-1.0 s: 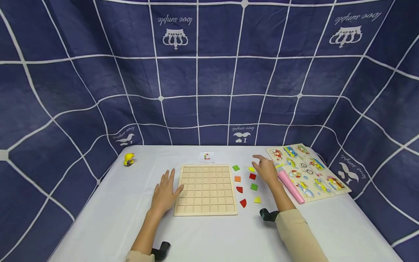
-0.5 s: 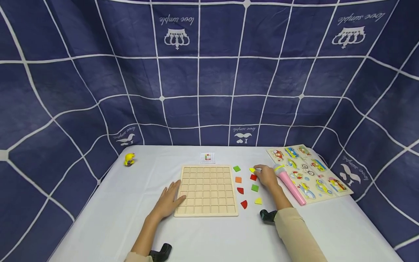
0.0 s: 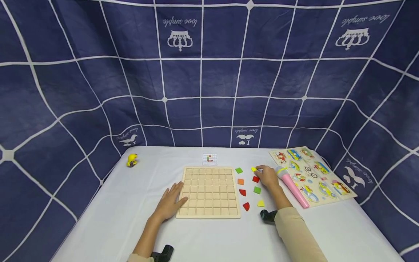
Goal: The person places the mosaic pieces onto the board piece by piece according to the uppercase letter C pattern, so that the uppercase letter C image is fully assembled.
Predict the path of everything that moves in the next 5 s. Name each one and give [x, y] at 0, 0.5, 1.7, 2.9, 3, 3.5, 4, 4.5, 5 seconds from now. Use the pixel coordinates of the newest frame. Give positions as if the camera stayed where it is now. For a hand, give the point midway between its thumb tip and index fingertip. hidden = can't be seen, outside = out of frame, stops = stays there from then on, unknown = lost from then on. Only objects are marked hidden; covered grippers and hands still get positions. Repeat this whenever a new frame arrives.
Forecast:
yellow quarter-circle tile: [254, 170] [255, 169] [255, 170] [220, 169] [217, 171] [215, 175] stops
right hand: [255, 172] [255, 172] [255, 173] [218, 171] [216, 173] [213, 178] [212, 177] [230, 173] [256, 179]

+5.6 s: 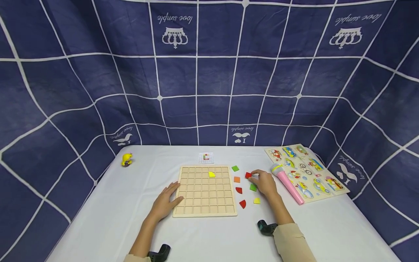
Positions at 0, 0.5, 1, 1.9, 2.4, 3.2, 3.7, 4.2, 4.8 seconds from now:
red square tile: [248, 175] [221, 172] [206, 171] [204, 174] stops
right hand: [249, 178] [221, 173] [204, 173] [204, 176] [204, 176] [240, 170] [258, 192] [258, 203] [257, 202]

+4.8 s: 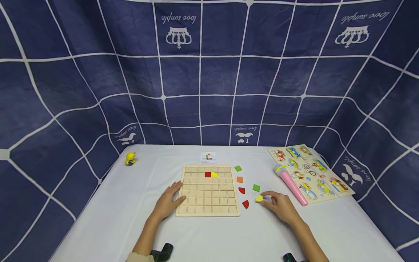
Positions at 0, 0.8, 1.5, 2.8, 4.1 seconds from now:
yellow quarter-circle tile: [259, 199] [222, 186] [202, 168] [202, 174] [202, 175]
right hand: [260, 202] [222, 188] [201, 170] [201, 175] [236, 171]

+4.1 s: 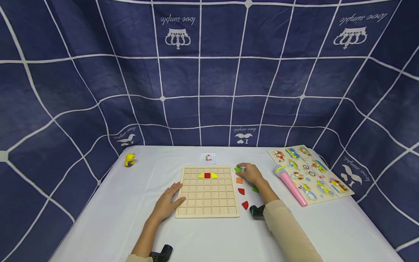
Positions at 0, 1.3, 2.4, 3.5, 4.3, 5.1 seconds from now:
green square tile: [238, 170] [213, 177] [201, 181] stops
right hand: [235, 171] [211, 179] [198, 182] [214, 179] [259, 191] [258, 192]

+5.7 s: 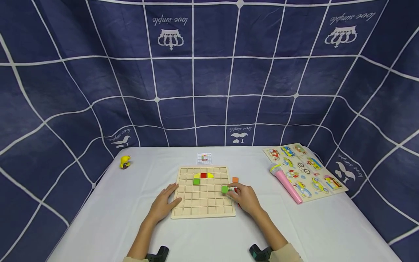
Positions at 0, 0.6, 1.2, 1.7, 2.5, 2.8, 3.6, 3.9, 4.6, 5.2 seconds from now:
green square tile: [225, 190] [199, 186] [196, 188] stops
red quarter-circle tile: [237, 191] [237, 191] [237, 191] [237, 191] [237, 191] [237, 191] [232, 188] [219, 192] [197, 195] [196, 194]
right hand: [225, 192] [199, 189] [195, 190] [195, 190] [232, 187] [238, 192] [232, 192] [218, 195] [195, 198] [195, 198]

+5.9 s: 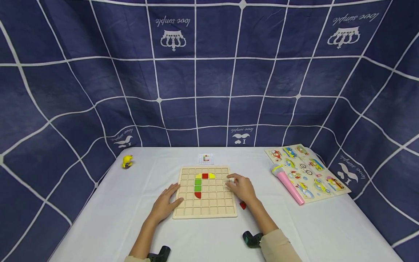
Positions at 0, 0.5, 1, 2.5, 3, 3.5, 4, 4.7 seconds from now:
orange square tile: [237, 180] [237, 180] [237, 179] [205, 194] stops
right hand: [224, 182] [237, 183] [237, 182] [204, 197] [222, 192] [237, 201] [243, 208] [241, 207]

